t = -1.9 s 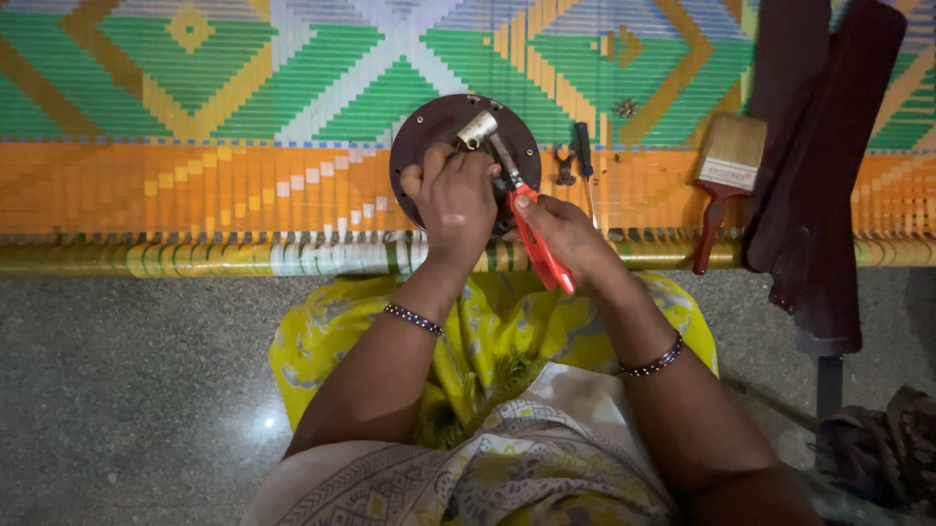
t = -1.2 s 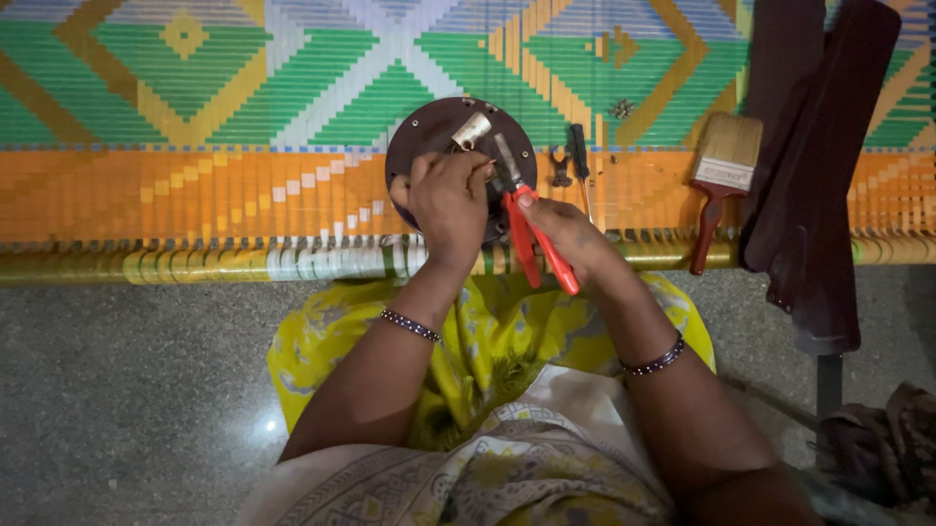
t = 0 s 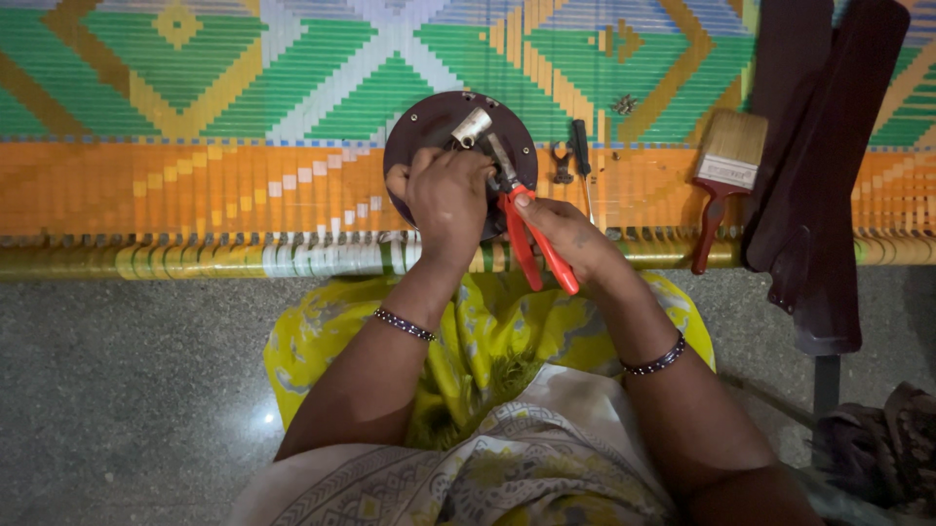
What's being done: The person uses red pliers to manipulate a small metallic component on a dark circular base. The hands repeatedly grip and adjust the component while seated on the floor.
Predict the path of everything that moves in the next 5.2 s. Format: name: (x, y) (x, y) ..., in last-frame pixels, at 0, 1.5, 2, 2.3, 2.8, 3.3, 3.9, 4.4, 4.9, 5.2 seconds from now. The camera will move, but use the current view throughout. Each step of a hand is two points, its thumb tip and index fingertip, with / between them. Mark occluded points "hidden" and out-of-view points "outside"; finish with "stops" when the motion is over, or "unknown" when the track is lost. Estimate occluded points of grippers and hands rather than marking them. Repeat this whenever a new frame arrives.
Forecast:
left hand: (485, 163)/(485, 166) (482, 168)/(487, 163) (477, 172)/(489, 168) (480, 177)/(490, 168) (484, 171)/(486, 171) (479, 172)/(485, 170) (480, 174)/(486, 172) (482, 172)/(486, 173) (502, 195)/(489, 197) (534, 200)/(530, 205)
right hand: (523, 194)/(513, 228) (507, 204)/(514, 228) (548, 182)/(507, 210) (541, 189)/(509, 212) (545, 182)/(521, 207) (532, 195)/(513, 230) (533, 195)/(516, 226) (530, 193)/(515, 224) (527, 192)/(518, 231) (539, 194)/(530, 226)

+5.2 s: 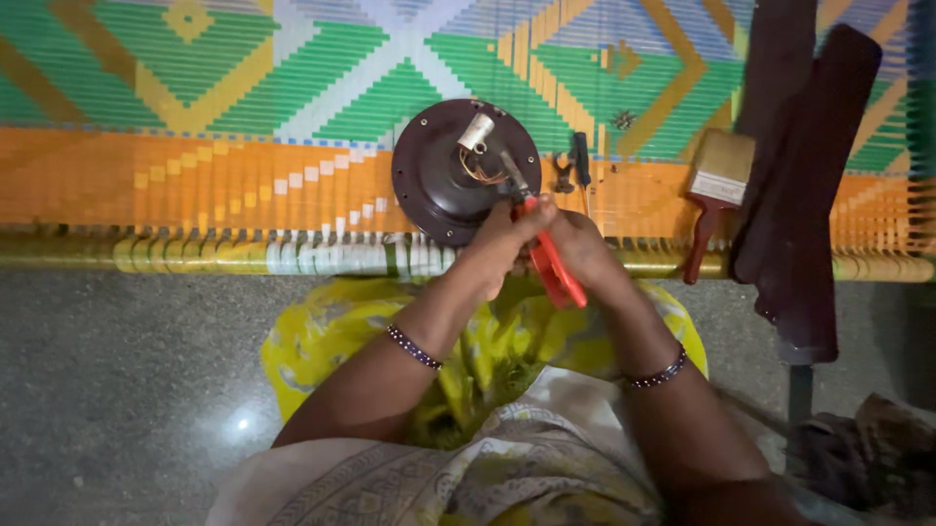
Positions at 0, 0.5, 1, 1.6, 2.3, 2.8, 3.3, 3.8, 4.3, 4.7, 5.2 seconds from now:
left hand: (545, 207)/(538, 214) (548, 211)/(538, 203) (563, 223)/(533, 195) (562, 219)/(531, 197) (562, 221)/(533, 201) (534, 200)/(529, 196) (491, 175)/(489, 168) (488, 175)/(490, 168) (490, 176)/(490, 173) (492, 178)/(491, 173) (486, 172)/(488, 167)
right hand: (550, 202)/(536, 234) (545, 243)/(551, 236) (529, 251)/(525, 247) (528, 260)/(525, 257) (530, 253)/(518, 237) (539, 252)/(523, 230) (537, 252)/(532, 226) (533, 258)/(523, 225) (532, 254)/(522, 232) (523, 256)/(517, 235) (517, 232)/(516, 211)

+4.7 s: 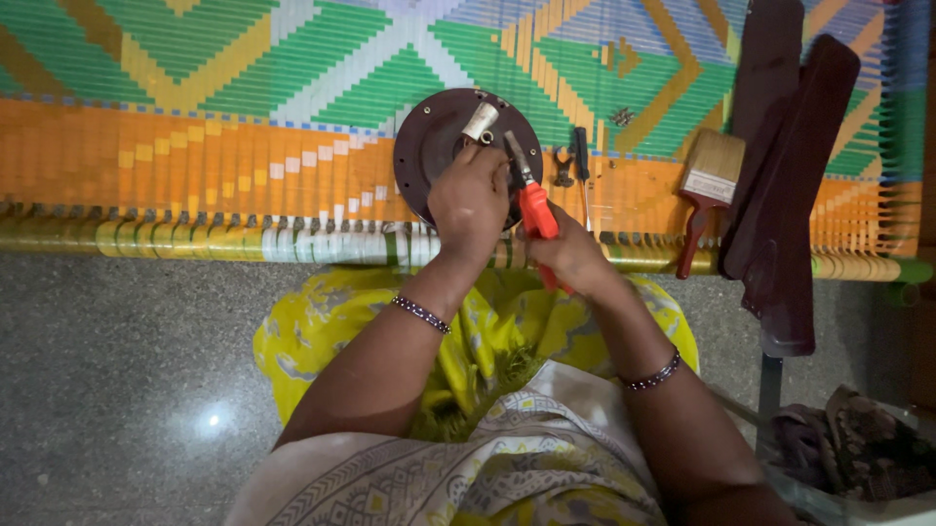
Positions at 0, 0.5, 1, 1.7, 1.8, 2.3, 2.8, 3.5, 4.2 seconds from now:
right hand: (528, 246)/(521, 225) (523, 222)/(518, 202) (528, 220)/(521, 192) (529, 220)/(524, 197) (528, 221)/(523, 196) (529, 220)/(519, 200) (526, 220)/(519, 204) (511, 242)/(526, 189) (509, 234)/(542, 170)

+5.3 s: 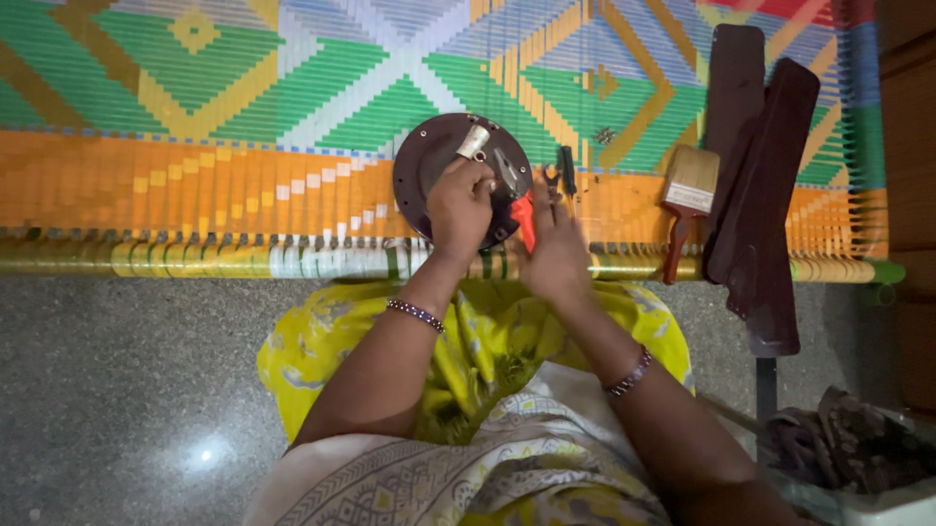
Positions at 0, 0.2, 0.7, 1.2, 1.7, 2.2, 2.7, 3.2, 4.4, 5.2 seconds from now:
right hand: (510, 239)/(545, 172) (523, 225)/(508, 217) (520, 236)/(550, 175) (553, 220)/(514, 227) (514, 236)/(547, 194) (527, 233)/(525, 243) (523, 237)/(521, 232) (522, 237)/(525, 242) (515, 226)/(509, 233) (493, 233)/(518, 206)

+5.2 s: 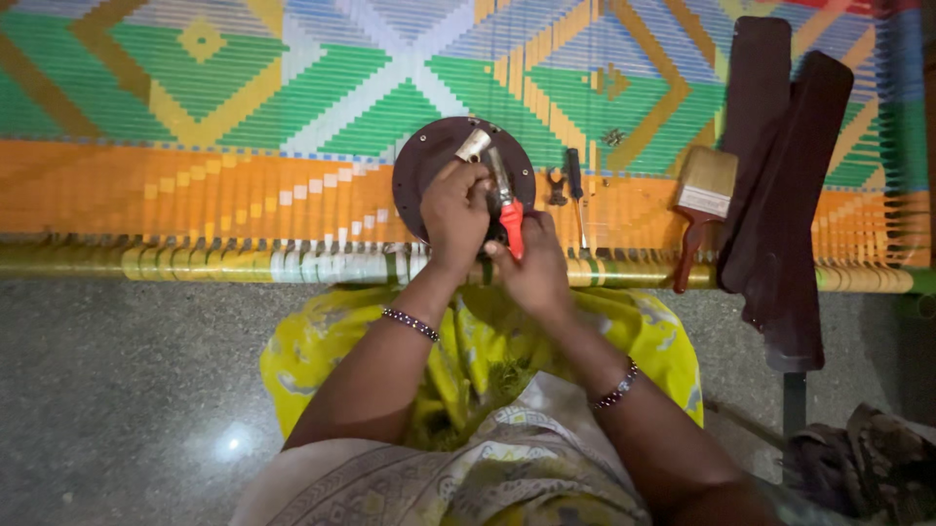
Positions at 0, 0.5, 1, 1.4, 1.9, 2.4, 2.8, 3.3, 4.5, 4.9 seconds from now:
red-handled pliers: (512, 216) (521, 211) (513, 211) (511, 219) (509, 221) (536, 198) (527, 216) stops
right hand: (488, 243)/(514, 215) (503, 241)/(531, 220) (490, 236)/(517, 215) (506, 224)/(496, 227) (521, 214)/(495, 220) (554, 196)/(521, 195) (530, 223)/(516, 216) (525, 230)/(509, 225) (519, 231)/(515, 239) (509, 238)/(518, 243)

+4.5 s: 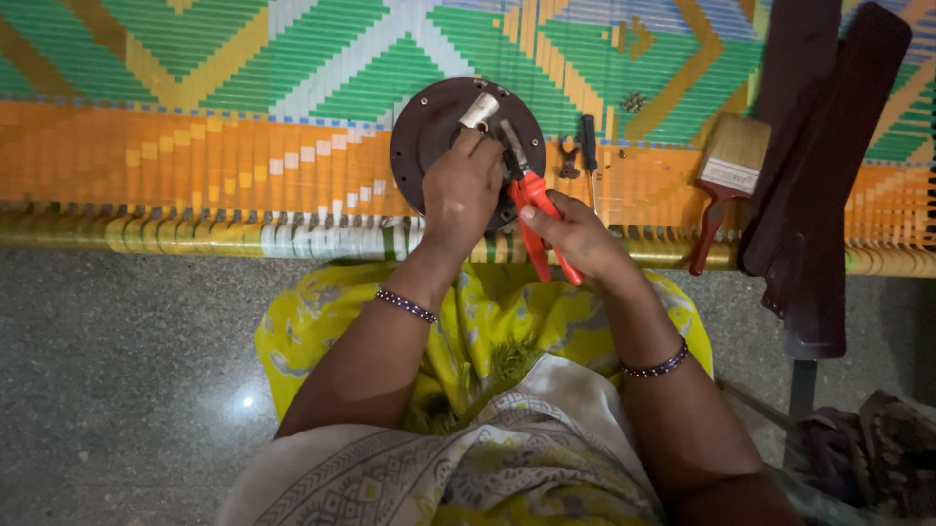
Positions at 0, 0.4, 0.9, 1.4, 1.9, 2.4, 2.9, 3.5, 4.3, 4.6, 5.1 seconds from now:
red-handled pliers: (531, 197) (530, 194) (526, 199) (527, 194) (525, 194) (523, 190) (527, 175) (534, 180) (530, 210) stops
right hand: (527, 211)/(522, 219) (516, 218)/(525, 223) (529, 199)/(509, 206) (532, 196)/(509, 202) (523, 201)/(512, 204) (504, 218)/(523, 206) (516, 209)/(539, 187) (525, 213)/(546, 191) (527, 210)/(516, 209) stops

